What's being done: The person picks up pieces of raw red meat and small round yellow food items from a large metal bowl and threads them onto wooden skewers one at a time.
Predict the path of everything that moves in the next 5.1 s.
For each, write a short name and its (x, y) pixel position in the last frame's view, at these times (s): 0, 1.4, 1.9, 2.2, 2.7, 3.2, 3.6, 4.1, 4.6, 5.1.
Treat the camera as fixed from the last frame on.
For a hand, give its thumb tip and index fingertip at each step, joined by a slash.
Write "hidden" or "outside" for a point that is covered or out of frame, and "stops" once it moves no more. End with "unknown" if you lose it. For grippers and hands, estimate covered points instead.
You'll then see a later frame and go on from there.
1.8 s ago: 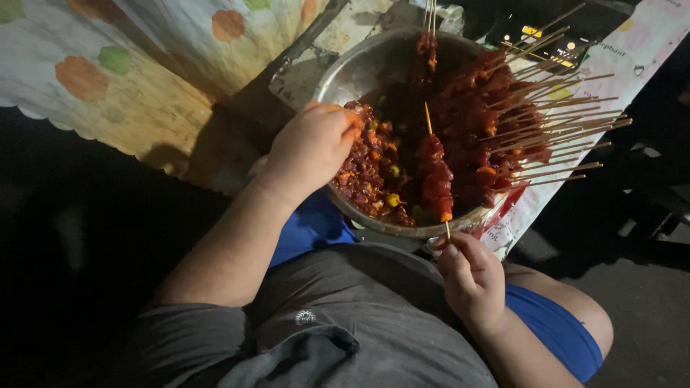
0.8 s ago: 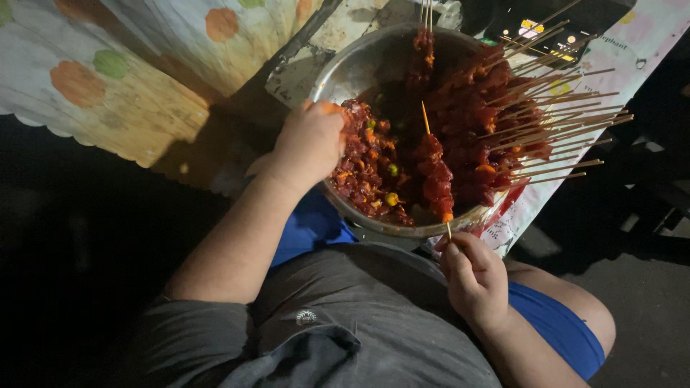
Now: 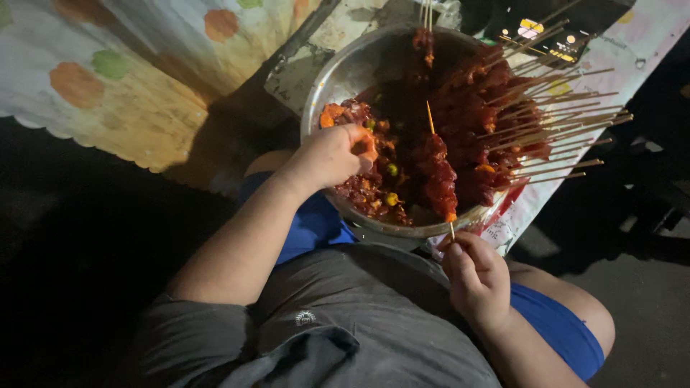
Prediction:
red meat skewer with orange end piece: (440, 178) (425, 182) (404, 189) (404, 190) (407, 186) (411, 183) (414, 186) (417, 178) (410, 185) (407, 187)
piece of raw red meat: (363, 147) (355, 105) (350, 106) (358, 114) (372, 116) (385, 129) (395, 146) (396, 125) (394, 138) (387, 146)
left hand: (366, 166)/(363, 149) (364, 109)/(372, 103) (359, 108)/(371, 107) (371, 120)/(379, 117) (366, 108)/(383, 114) (375, 124)/(390, 127) (385, 137)/(402, 137) (377, 131)/(397, 120) (376, 122)/(388, 121) (374, 125)/(393, 126)
right hand: (456, 248)/(444, 246) (445, 250)/(435, 247) (438, 253)/(428, 251) (438, 253)/(427, 249) (445, 253)/(434, 250) (442, 255)/(433, 253) (442, 254)/(434, 249) (444, 254)/(435, 249) stops

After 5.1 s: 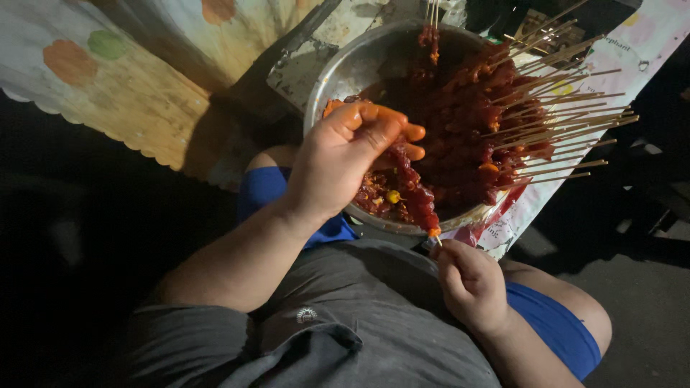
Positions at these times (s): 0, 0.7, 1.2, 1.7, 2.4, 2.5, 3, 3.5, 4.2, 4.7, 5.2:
red meat skewer with orange end piece: (413, 186) (420, 187) (420, 172) (437, 167) (440, 70) (454, 61) (474, 91) stops
skewer of smooth red meat chunks: hidden hidden hidden hidden hidden hidden hidden hidden (446, 26) (434, 51) (409, 123)
piece of raw red meat: (397, 144) (404, 137) (408, 133) (428, 125) hidden hidden hidden hidden hidden hidden hidden
left hand: (385, 123)/(403, 124) (393, 142)/(404, 115) (433, 190)/(440, 177) (415, 160)/(398, 103) (444, 93)/(422, 90) (456, 83)/(441, 83) (439, 105)/(434, 100) (449, 72)/(434, 68) (453, 47)/(431, 38) (441, 69)/(431, 48) (393, 127)/(405, 130)
right hand: (447, 260)/(437, 254) (447, 258)/(437, 256) (449, 253)/(438, 255) (459, 248)/(447, 248) (496, 253)/(440, 249) (495, 254)/(440, 250) (492, 255)/(443, 252) (484, 252)/(440, 253) (485, 249)/(446, 250) (482, 253)/(444, 253) (489, 266)/(499, 241)

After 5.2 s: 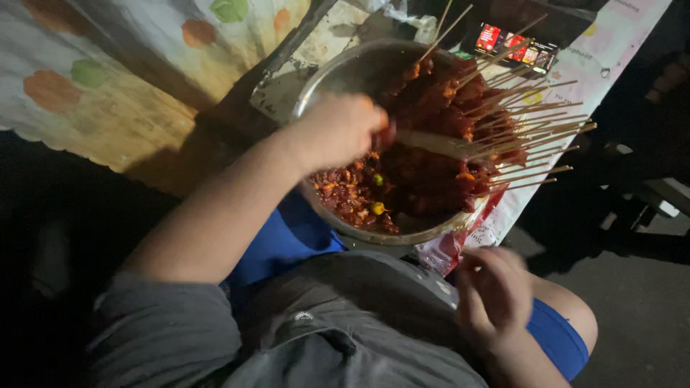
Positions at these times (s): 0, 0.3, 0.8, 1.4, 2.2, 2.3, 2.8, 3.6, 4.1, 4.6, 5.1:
skewer of smooth red meat chunks: (382, 134) (375, 206) (409, 152) (402, 158) (400, 164) (404, 165) (395, 176) (389, 195) (412, 178) (419, 181) (421, 180)
left hand: (366, 138)/(378, 140) (366, 207)/(368, 203) (403, 169)/(407, 160) (406, 170)/(426, 186) (401, 171)/(419, 182) (405, 172)/(423, 181) (384, 148)/(401, 160) (366, 133)/(382, 136) (342, 132)/(339, 115) (315, 152)/(318, 153) (325, 149)/(316, 147)
right hand: (461, 269)/(469, 245) (422, 256)/(416, 228) (432, 232)/(421, 231) (413, 243)/(407, 243) (413, 249)/(407, 252) (415, 247)/(408, 251) (414, 254)/(407, 257) (412, 258)/(404, 262) (433, 247)/(422, 244) (439, 247)/(430, 249) (443, 250)/(435, 252)

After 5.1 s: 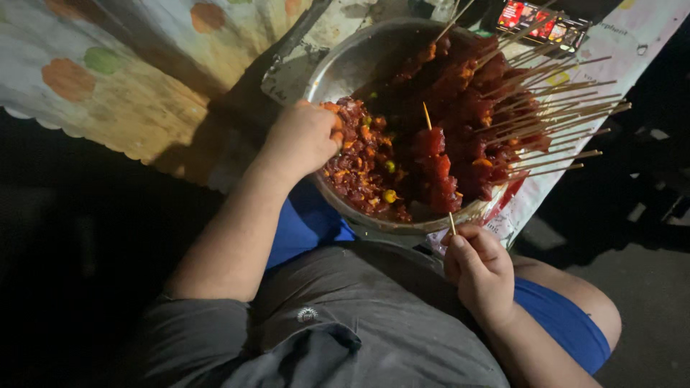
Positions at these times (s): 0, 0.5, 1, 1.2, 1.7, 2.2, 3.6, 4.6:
skewer of smooth red meat chunks: (438, 170) (435, 170) (431, 173) (429, 174) (403, 188) (405, 186) (408, 191) (421, 171)
piece of raw red meat: hidden hidden hidden (363, 148) (357, 125) (366, 125) (391, 159) (408, 130)
left hand: (339, 139)/(330, 136) (358, 151)/(354, 147) (362, 146)/(374, 125) (363, 150)/(373, 141) (353, 108)/(367, 105) (368, 122)/(377, 112) (387, 148)/(395, 145) (405, 160)/(394, 105)
right hand: (459, 241)/(450, 244) (457, 242)/(448, 245) (454, 242)/(447, 244) (453, 243)/(444, 245) (436, 250)/(427, 252) (434, 247)/(426, 246) (439, 253)/(431, 254) (451, 246)/(441, 250)

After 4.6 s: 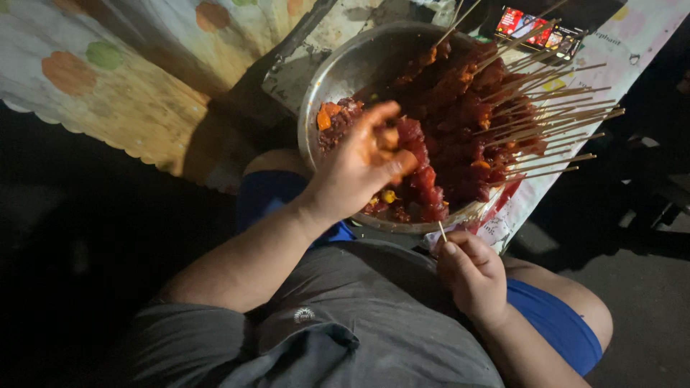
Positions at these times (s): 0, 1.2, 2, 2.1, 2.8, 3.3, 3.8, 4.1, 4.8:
red meat skewer with ragged end piece: hidden hidden (401, 55) (397, 64) (396, 172) (407, 191) (415, 158) (413, 164) (412, 166)
thin red meat skewer: (424, 60) (435, 60) (405, 63) (405, 61) stops
left hand: (408, 161)/(398, 106) (431, 57)/(430, 41) (413, 50)/(407, 50) (414, 62)/(405, 61) (407, 194)/(393, 182) (409, 192)/(405, 174) (430, 174)/(439, 184) (431, 181)/(440, 194) (422, 179)/(431, 182)
right hand: (451, 247)/(441, 252) (479, 254)/(432, 255) (473, 255)/(433, 253) (471, 258)/(432, 256) (465, 247)/(474, 228) (456, 244)/(455, 235) (431, 247)/(424, 246) (430, 242)/(423, 244) (428, 241)/(421, 243)

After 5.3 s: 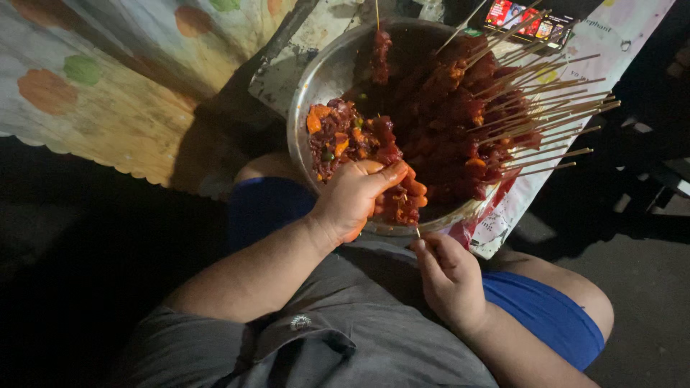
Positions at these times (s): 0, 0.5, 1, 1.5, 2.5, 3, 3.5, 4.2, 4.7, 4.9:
red meat skewer with ragged end piece: (395, 172) (395, 170) (393, 179) (397, 196) (417, 174) (415, 174) (417, 174) (421, 173) (406, 182) (402, 185)
piece of raw red meat: hidden hidden hidden hidden hidden hidden hidden (360, 134) (346, 114) (350, 110)
left hand: (395, 161)/(412, 179) (402, 170)/(419, 173) (389, 149)/(406, 163) (363, 124)/(383, 128) (313, 133)/(315, 135) (324, 163)/(324, 162) (344, 144)/(340, 134) (363, 142)/(369, 133) (351, 115)/(365, 125) (341, 101)/(364, 114)
right hand: (417, 246)/(413, 245) (421, 243)/(416, 246) (420, 249)/(416, 248) (421, 250)/(416, 253) (440, 240)/(430, 240) (439, 241)/(427, 241) (441, 242)/(430, 243) (444, 242)/(434, 242) (435, 247)/(426, 245) (431, 249)/(423, 249)

